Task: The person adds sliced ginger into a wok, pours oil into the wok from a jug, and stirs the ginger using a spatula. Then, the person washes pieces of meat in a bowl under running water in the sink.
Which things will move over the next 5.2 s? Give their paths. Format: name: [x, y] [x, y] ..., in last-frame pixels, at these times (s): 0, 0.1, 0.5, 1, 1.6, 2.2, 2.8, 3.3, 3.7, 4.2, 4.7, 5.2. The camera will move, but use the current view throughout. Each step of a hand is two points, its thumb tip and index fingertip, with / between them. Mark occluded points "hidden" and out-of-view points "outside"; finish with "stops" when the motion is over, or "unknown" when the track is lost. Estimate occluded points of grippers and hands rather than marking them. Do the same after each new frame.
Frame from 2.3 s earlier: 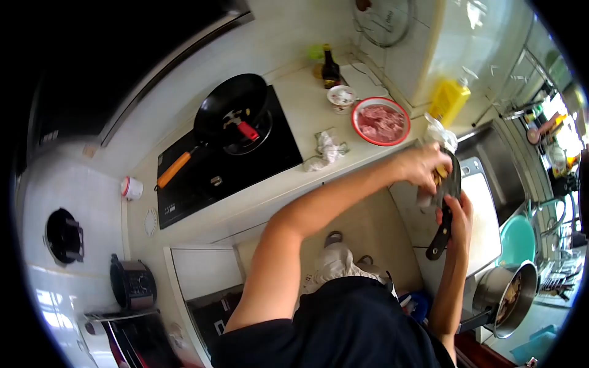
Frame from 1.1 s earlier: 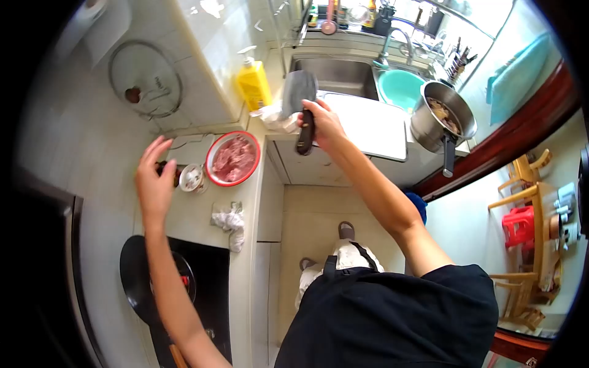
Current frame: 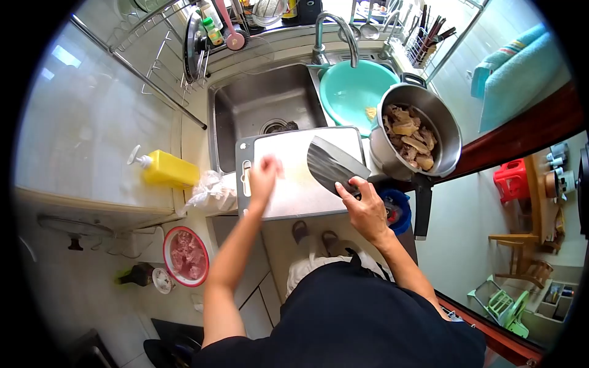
cleaver with black handle: [337, 167] [332, 161] [338, 181] [372, 178] [341, 103] [329, 79] [337, 60] hidden outside hidden hidden hidden
white cutting board with grey rim: [299, 174] [299, 174] [300, 172] [207, 170] [89, 84] [142, 75] [139, 79] stops
cabinet door with gold edge: [272, 210] [272, 210] [272, 210] [272, 210] hidden hidden hidden hidden hidden hidden hidden [290, 204]
left hand: [277, 162]/[276, 161] [289, 204]/[290, 214] [269, 203]/[270, 201] [150, 222]/[160, 213] [41, 119]/[50, 119] [102, 75]/[109, 84] [327, 89]/[333, 85] [280, 76]/[286, 78] [255, 115]/[257, 123] unknown
right hand: [351, 202]/[340, 186] [348, 197]/[336, 181] [355, 219]/[348, 200] [390, 227]/[391, 198] [360, 145]/[369, 108] [352, 104]/[353, 84] [371, 90]/[363, 66] unknown

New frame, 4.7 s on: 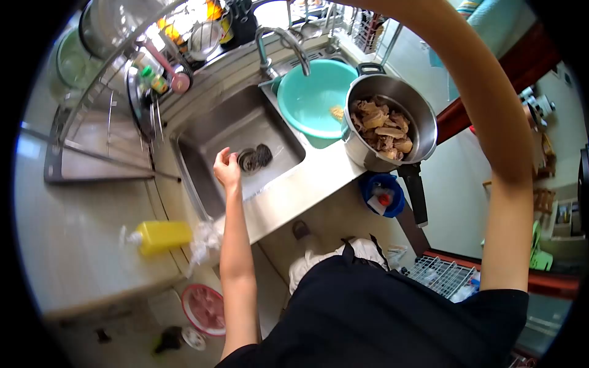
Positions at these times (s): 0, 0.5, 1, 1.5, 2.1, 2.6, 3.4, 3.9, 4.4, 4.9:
cabinet door with gold edge: hidden [281, 225] [288, 252] [271, 278] [266, 275] [276, 267] stops
translucent plastic oil jug: hidden hidden hidden [291, 200] [310, 226] [383, 307] outside outside outside outside

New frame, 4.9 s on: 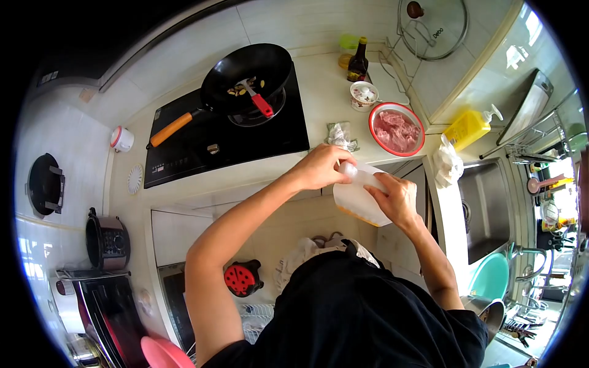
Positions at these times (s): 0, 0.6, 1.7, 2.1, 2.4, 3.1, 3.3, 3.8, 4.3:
translucent plastic oil jug: [364, 197] [363, 190] [320, 82] [294, 63] [291, 59] [292, 55] [292, 54] [294, 54] [297, 54]
small white jug cap: [348, 170] [336, 169] [286, 165] stops
left hand: [348, 181]/[354, 166] [342, 181]/[343, 162] [248, 191]/[243, 185] [224, 223]/[223, 220] [221, 217]/[220, 215] [220, 211]/[220, 209] stops
right hand: [368, 189]/[377, 179] [371, 185]/[377, 174] [297, 44]/[314, 44] [265, 40]/[281, 38] [262, 41]/[276, 37] [262, 44]/[275, 38] [263, 44]/[275, 38] [265, 43]/[277, 37] [268, 43]/[278, 37]

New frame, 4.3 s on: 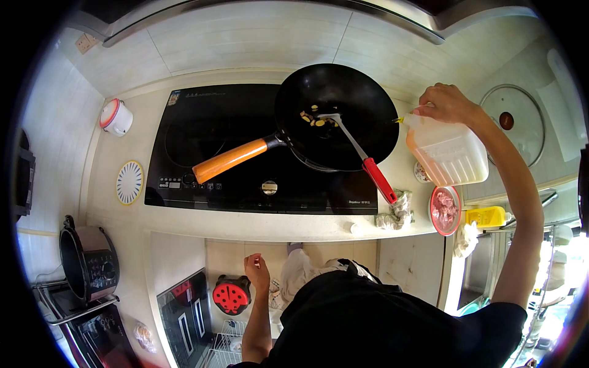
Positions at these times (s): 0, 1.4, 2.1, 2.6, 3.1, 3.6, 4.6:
translucent plastic oil jug: [446, 151] [494, 279] [454, 327] [453, 337] [453, 334] [453, 332] [446, 346]
small white jug cap: [355, 228] [357, 230] [446, 298] [455, 318] [460, 320] [456, 318] hidden
left hand: [260, 258]/[259, 255] [357, 238]/[358, 223] [443, 308]/[450, 294] [451, 326]/[459, 315] [449, 324]/[464, 322] [453, 323]/[457, 313] [441, 335]/[446, 328]
right hand: [419, 113]/[426, 107] [512, 254]/[510, 247] [461, 315]/[462, 309] [459, 332]/[461, 325] [460, 330]/[462, 324] [459, 329]/[462, 322] [450, 332]/[454, 324]

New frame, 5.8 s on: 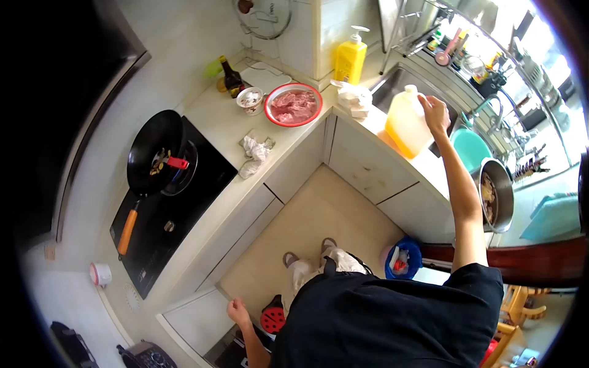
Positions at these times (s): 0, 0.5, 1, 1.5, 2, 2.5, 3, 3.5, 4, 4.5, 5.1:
translucent plastic oil jug: [409, 123] [377, 150] [377, 150] [377, 150] [377, 150] [377, 150] [377, 150] [377, 150] [377, 150] [412, 115] [411, 114]
metal spatula with red handle: [172, 161] [172, 161] [165, 163] [161, 160] [152, 163] [159, 159] [161, 167] [176, 170] stops
crumpled white dishcloth: [255, 153] [255, 153] [255, 153] [255, 153] [255, 153] [255, 153] [255, 153] [255, 153] [255, 147] [264, 147] [269, 143]
left hand: [236, 296]/[239, 302] [180, 248]/[178, 249] [170, 224]/[164, 229] [168, 223]/[164, 230] [165, 250]/[165, 253] [205, 316]/[207, 316] [210, 309]/[212, 308] [275, 210]/[264, 195] [268, 150]/[266, 147] [283, 136]/[278, 136] [286, 142]/[284, 135]
right hand: [419, 97]/[425, 98] [405, 99]/[417, 90] [176, 174]/[164, 160] [165, 164]/[155, 161] [155, 169]/[149, 160] [162, 159]/[155, 160] [171, 176]/[163, 166] [288, 157]/[288, 144] [437, 111]/[435, 108] [430, 120]/[437, 111] [425, 112]/[429, 107]

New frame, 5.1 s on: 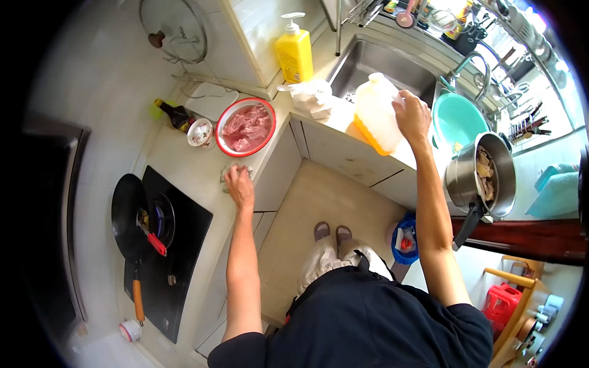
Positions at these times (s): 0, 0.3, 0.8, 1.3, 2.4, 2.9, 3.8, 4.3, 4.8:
cabinet door with gold edge: [342, 155] [342, 155] [342, 155] [344, 160] [293, 184] [304, 177] [348, 171] stops
translucent plastic oil jug: [379, 115] [394, 134] [386, 223] [400, 239] [359, 169] [363, 164] [363, 164] hidden hidden
small white jug cap: [376, 77] [392, 89] hidden hidden hidden hidden hidden hidden hidden
crumpled white dishcloth: [233, 176] [234, 174] [238, 177] [238, 177] [238, 177] [238, 177] [276, 169] [358, 110] [439, 155]
left hand: [248, 173]/[244, 165] [250, 173]/[245, 172] [358, 174]/[360, 168] [385, 166]/[384, 159] [299, 208]/[291, 208] [316, 206]/[306, 208] [283, 172]/[273, 163] [367, 116]/[363, 104] [445, 161]/[447, 150]
right hand: [398, 104]/[402, 96] [412, 125]/[419, 116] [392, 235]/[397, 227] [401, 250]/[406, 246] [363, 166]/[366, 165] [364, 187]/[369, 184] [393, 271]/[392, 268] [415, 272]/[413, 269] [422, 268]/[420, 265]

